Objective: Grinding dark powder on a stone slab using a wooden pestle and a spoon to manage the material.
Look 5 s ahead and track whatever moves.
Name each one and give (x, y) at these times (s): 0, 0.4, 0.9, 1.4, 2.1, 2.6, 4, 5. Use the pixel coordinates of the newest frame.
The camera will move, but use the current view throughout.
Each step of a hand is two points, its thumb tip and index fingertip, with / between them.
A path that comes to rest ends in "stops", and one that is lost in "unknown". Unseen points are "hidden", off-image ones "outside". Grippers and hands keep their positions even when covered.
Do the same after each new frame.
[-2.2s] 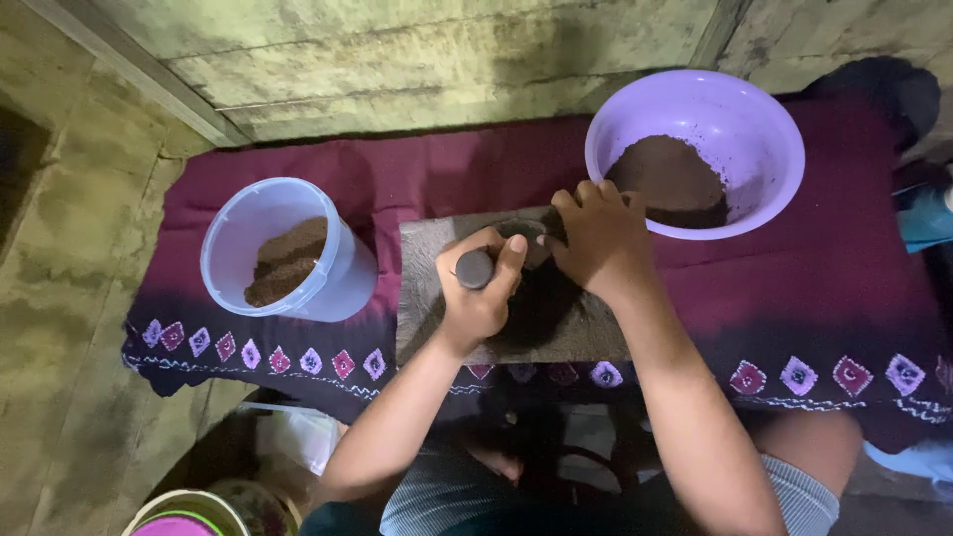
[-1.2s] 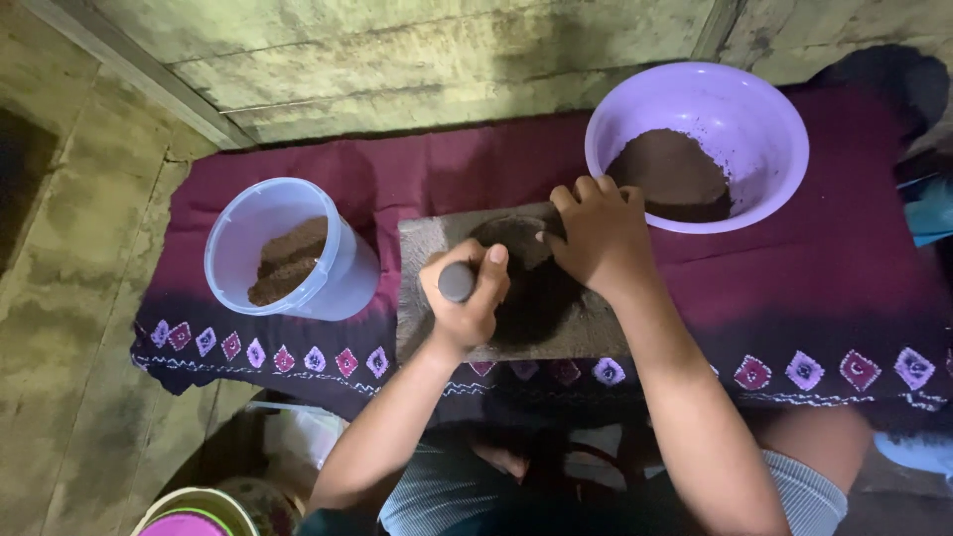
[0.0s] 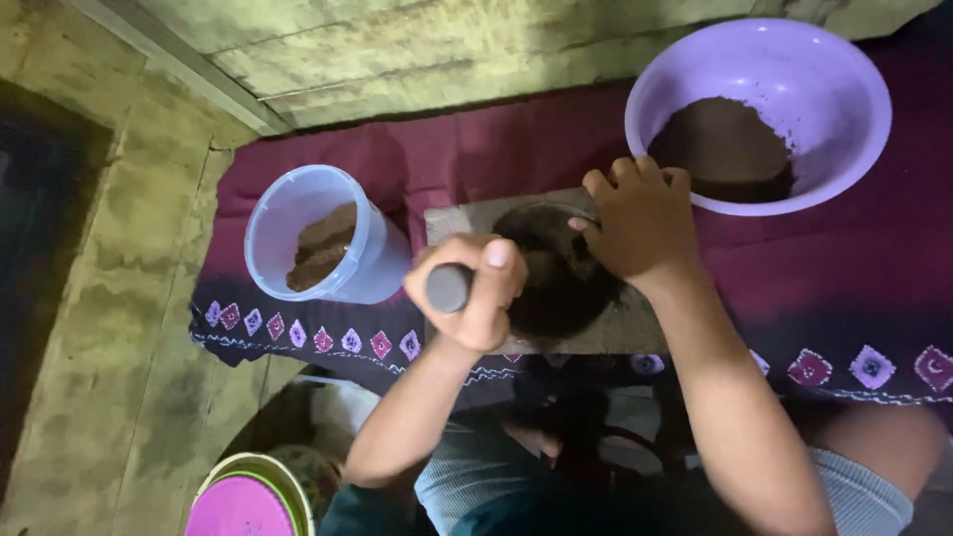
dark wooden pestle: (454, 286) (496, 250) (476, 308) (538, 264) (441, 310) (486, 264) (469, 283) (488, 311)
left hand: (508, 237)/(504, 290) (539, 212)/(533, 259) (532, 262)/(518, 315) (589, 227)/(578, 263) (497, 260)/(498, 314) (530, 229)/(525, 269) (518, 231)/(517, 290) (548, 258)/(547, 318)

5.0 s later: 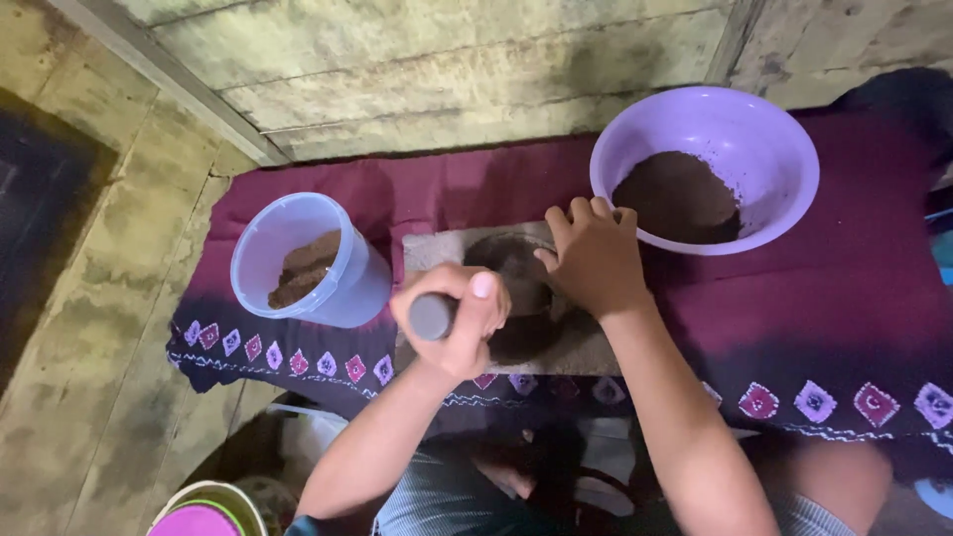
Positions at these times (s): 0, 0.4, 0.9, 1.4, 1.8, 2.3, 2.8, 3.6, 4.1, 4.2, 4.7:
dark wooden pestle: (438, 314) (488, 300) (388, 330) (457, 316) (473, 329) (465, 334) (415, 347) (423, 287) (431, 294) (441, 296) (419, 302)
left hand: (491, 269)/(491, 324) (529, 269)/(515, 306) (437, 284)/(439, 339) (496, 277)/(478, 325) (437, 314)/(447, 361) (506, 293)/(500, 342) (450, 301)/(459, 348) (460, 250)/(466, 289) (469, 259)/(466, 304) (479, 260)/(474, 307) (457, 261)/(459, 313)

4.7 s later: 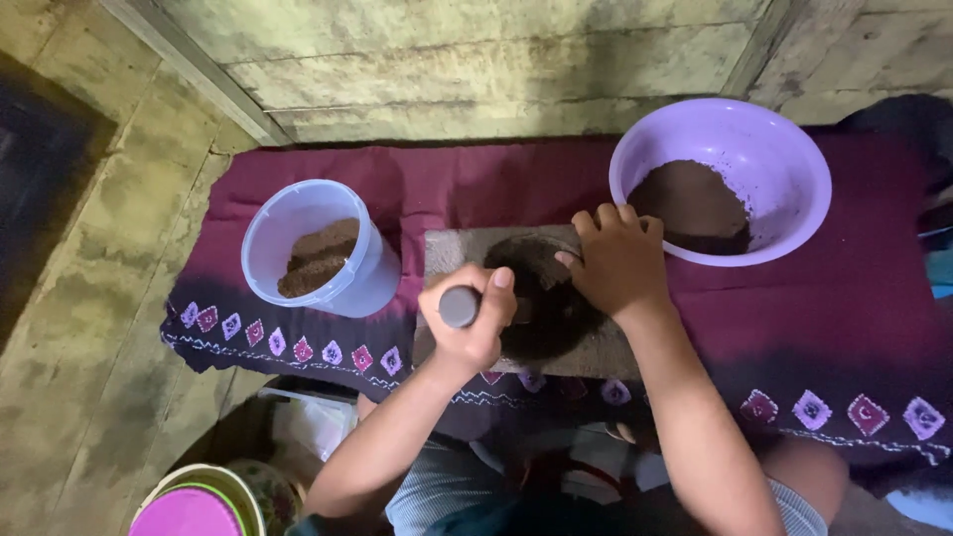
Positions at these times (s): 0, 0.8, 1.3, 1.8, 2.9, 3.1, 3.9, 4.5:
dark wooden pestle: (463, 305) (493, 327) (496, 309) (484, 332) (490, 344) (498, 314) (461, 331) (491, 333)
left hand: (504, 267)/(502, 318) (535, 289)/(525, 332) (532, 271)/(523, 315) (520, 290)/(512, 337) (505, 327)/(493, 363) (520, 281)/(519, 327) (501, 288)/(497, 337) (526, 291)/(518, 338)

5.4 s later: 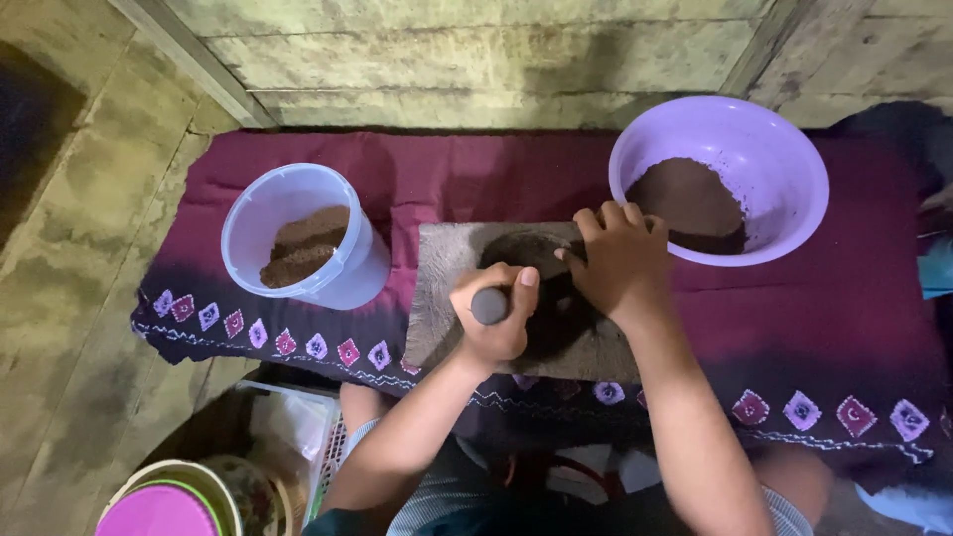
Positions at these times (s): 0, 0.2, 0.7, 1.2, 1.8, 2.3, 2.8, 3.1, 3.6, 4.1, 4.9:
dark wooden pestle: (491, 304) (481, 304) (439, 329) (480, 322) (486, 302) (481, 294) (485, 255) (502, 264) (456, 323) (472, 321) (468, 325)
left hand: (528, 261)/(522, 313) (520, 265)/(510, 313) (499, 293)/(489, 335) (521, 282)/(509, 329) (526, 262)/(517, 308) (533, 268)/(517, 300) (528, 234)/(526, 265) (549, 234)/(537, 275) (510, 277)/(513, 319) (518, 281)/(513, 324) (515, 284)/(504, 331)

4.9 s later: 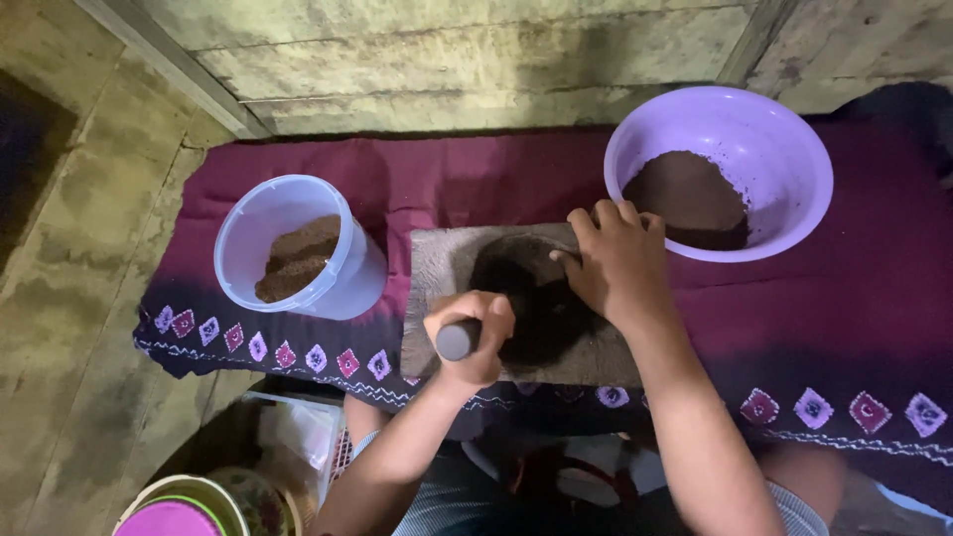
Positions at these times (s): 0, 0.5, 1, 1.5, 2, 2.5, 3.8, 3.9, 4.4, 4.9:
dark wooden pestle: (460, 338) (452, 366) (467, 333) (505, 353) (498, 354) (499, 355) (492, 329) (490, 330) (474, 330) (479, 290)
left hand: (507, 294)/(498, 343) (433, 390)/(427, 443) (502, 297)/(490, 336) (477, 389)/(479, 432) (540, 311)/(519, 358) (492, 359)/(503, 409) (533, 282)/(532, 322) (531, 285)/(527, 327) (469, 323)/(471, 381) (520, 251)/(515, 299)

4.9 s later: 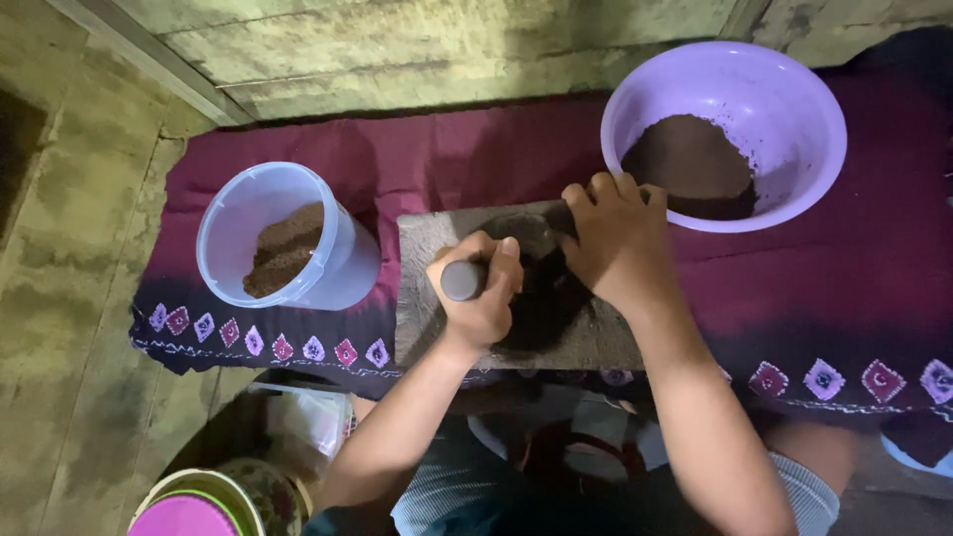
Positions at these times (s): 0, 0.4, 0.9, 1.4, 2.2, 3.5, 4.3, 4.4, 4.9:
dark wooden pestle: (466, 278) (471, 299) (452, 292) (435, 302) (509, 217) (503, 179) stops
metal spoon with dark handle: hidden hidden hidden hidden hidden (656, 299) (705, 283) (679, 273) (548, 247)
left hand: (509, 235)/(505, 286) (517, 259)/(499, 309) (501, 253)/(492, 300) (484, 260)/(481, 311) (543, 196)/(533, 213) (534, 115)/(514, 120) (517, 120)/(515, 120) (520, 122)/(520, 121) (524, 123)/(525, 120)
right hand: (565, 235)/(571, 199) (562, 238)/(574, 205) (568, 240)/(574, 203) (562, 240)/(575, 206) (565, 234)/(573, 196) (588, 190)/(593, 165) (731, 305)/(729, 300) (707, 292)/(711, 272) (574, 256)/(571, 253)

